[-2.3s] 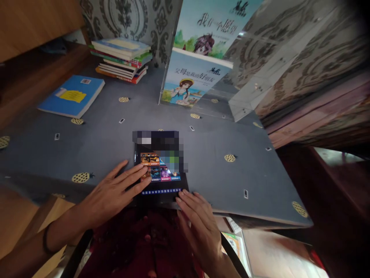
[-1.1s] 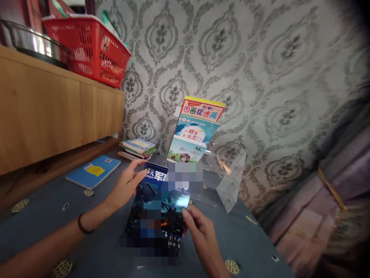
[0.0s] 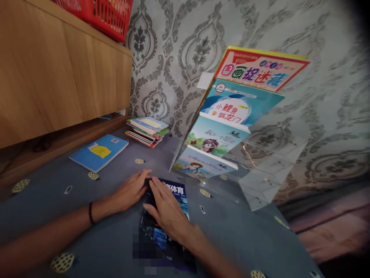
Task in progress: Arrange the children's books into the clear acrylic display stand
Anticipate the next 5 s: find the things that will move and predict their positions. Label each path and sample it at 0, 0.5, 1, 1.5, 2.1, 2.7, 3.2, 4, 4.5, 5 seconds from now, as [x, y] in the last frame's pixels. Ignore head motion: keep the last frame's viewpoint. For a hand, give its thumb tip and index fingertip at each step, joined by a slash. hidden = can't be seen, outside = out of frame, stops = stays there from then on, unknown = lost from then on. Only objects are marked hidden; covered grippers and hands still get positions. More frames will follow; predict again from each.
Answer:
dark navy military sports book: [164, 220] [164, 220] [165, 220] [164, 217] [167, 219] [174, 214] [174, 214] [169, 216] [163, 214] [168, 207]
left hand: [144, 186]/[153, 174] [144, 183]/[151, 173] [145, 183]/[153, 176] [156, 181]/[158, 177] [185, 216]/[188, 205] outside/[203, 250] outside/[211, 276] [178, 252]/[187, 239] [152, 206]/[164, 194] [147, 201]/[156, 185]
right hand: [143, 205]/[146, 183] [140, 205]/[147, 177] [162, 202]/[164, 181] [192, 188]/[180, 181] [194, 187]/[181, 180] [192, 191]/[180, 182] [189, 191]/[179, 182] [174, 205]/[171, 190] [157, 225]/[160, 199] unknown

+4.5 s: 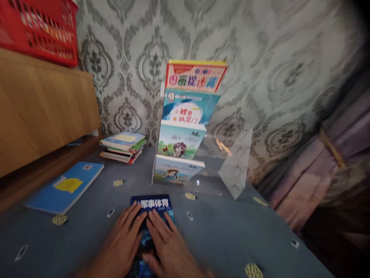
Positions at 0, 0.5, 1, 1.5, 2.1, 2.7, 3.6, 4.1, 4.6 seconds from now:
dark navy military sports book: [149, 236] [153, 226] [156, 230] [183, 178] [186, 159] [183, 162] [176, 167] stops
left hand: [136, 231]/[147, 212] [130, 226]/[137, 205] [139, 215]/[141, 203] [166, 169]/[167, 157] [164, 151]/[162, 150] [165, 155]/[166, 150] [158, 161]/[157, 150] [157, 163]/[157, 165] [158, 164]/[159, 163]

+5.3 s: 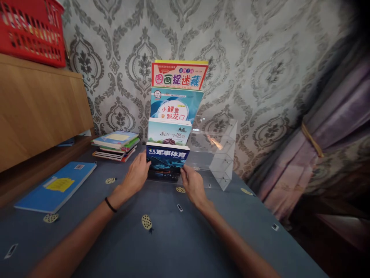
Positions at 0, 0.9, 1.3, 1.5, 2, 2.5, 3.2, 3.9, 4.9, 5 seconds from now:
blue book with yellow heart: [59, 185] [59, 185] [59, 185] [59, 185] [59, 185] [59, 185] [59, 185] [61, 185] [64, 185] [68, 183]
left hand: [148, 161]/[151, 154] [148, 160]/[149, 158] [149, 160]/[148, 157] [148, 159]/[147, 159] [151, 160]/[148, 159] [147, 159]/[148, 160] [144, 166]/[147, 158] [75, 171]/[63, 172] [68, 165]/[57, 170] [73, 165]/[65, 169]
right hand: [182, 169]/[177, 170] [182, 170]/[178, 174] [182, 171]/[177, 169] [182, 170]/[177, 169] [179, 170]/[177, 171] [182, 170]/[176, 170] [181, 178]/[180, 168] [170, 202]/[163, 197] [169, 202]/[163, 199] [168, 203]/[162, 201]

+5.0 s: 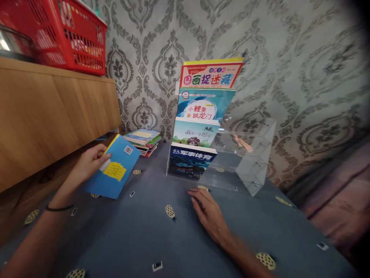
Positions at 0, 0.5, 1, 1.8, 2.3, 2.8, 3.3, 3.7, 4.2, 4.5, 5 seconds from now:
blue book with yellow heart: [114, 168] [162, 231] [161, 235] [159, 235] [158, 232] [158, 238] [159, 233] [156, 229] [156, 230] [158, 232] [155, 233]
left hand: [115, 155]/[109, 158] [169, 267]/[171, 259] [140, 218]/[145, 211] [129, 234]/[137, 224] [124, 224]/[133, 215] [126, 229]/[137, 216] [123, 227]/[134, 218] [120, 223]/[130, 213] [123, 219]/[133, 207] [135, 223]/[143, 205] [139, 220]/[143, 209]
right hand: [192, 198]/[186, 195] [189, 198]/[185, 188] [185, 207]/[179, 202] [134, 224]/[126, 215] [132, 236]/[129, 219] outside/[106, 267] outside/[109, 260] [117, 272]/[115, 235] [124, 232]/[128, 208] [134, 233]/[140, 206] [161, 236]/[160, 208]

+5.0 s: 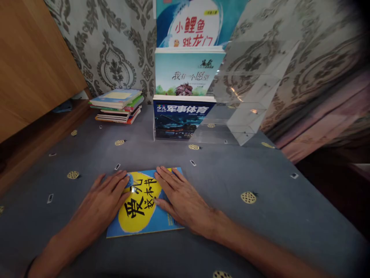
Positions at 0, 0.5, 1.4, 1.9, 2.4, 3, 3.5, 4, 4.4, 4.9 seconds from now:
blue book with yellow heart: [147, 201] [156, 203] [153, 201] [153, 202] [154, 202] [154, 200] [153, 200] [156, 201] [162, 200] [160, 199]
left hand: [129, 192]/[132, 180] [154, 191]/[158, 180] [171, 184]/[182, 177] [170, 185]/[181, 177] [173, 184]/[178, 172] [153, 196]/[156, 170] [127, 200]/[128, 175] [124, 213]/[128, 187] [141, 185]/[145, 170] [153, 211]/[153, 179]
right hand: [154, 201]/[151, 176] [175, 184]/[164, 170] [201, 264]/[182, 224] [193, 248]/[177, 202] [181, 195]/[172, 172] [180, 191]/[170, 171] [142, 200]/[138, 176] [148, 181]/[145, 169] [171, 196]/[164, 181] [151, 224]/[141, 189]

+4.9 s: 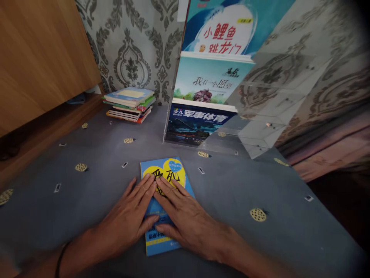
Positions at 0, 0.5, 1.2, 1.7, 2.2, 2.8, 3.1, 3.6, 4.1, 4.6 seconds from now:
blue book with yellow heart: [166, 204] [171, 204] [165, 199] [166, 198] [162, 191] [162, 195] [162, 195] [162, 196] [162, 193] [162, 192]
left hand: [157, 214]/[161, 182] [149, 195]/[148, 169] [153, 181]/[153, 163] [153, 180]/[154, 164] [151, 179]/[152, 163] [149, 180]/[152, 167] [150, 180]/[153, 166] [150, 180]/[153, 166] [150, 180]/[153, 167] [154, 179]/[154, 161]
right hand: [155, 228]/[148, 190] [165, 184]/[167, 164] [159, 185]/[165, 163] [161, 199]/[164, 172] [167, 198]/[168, 175] [173, 216]/[171, 190] [174, 218]/[173, 191] [176, 219]/[172, 192] [163, 184]/[168, 165] [168, 180]/[175, 164]

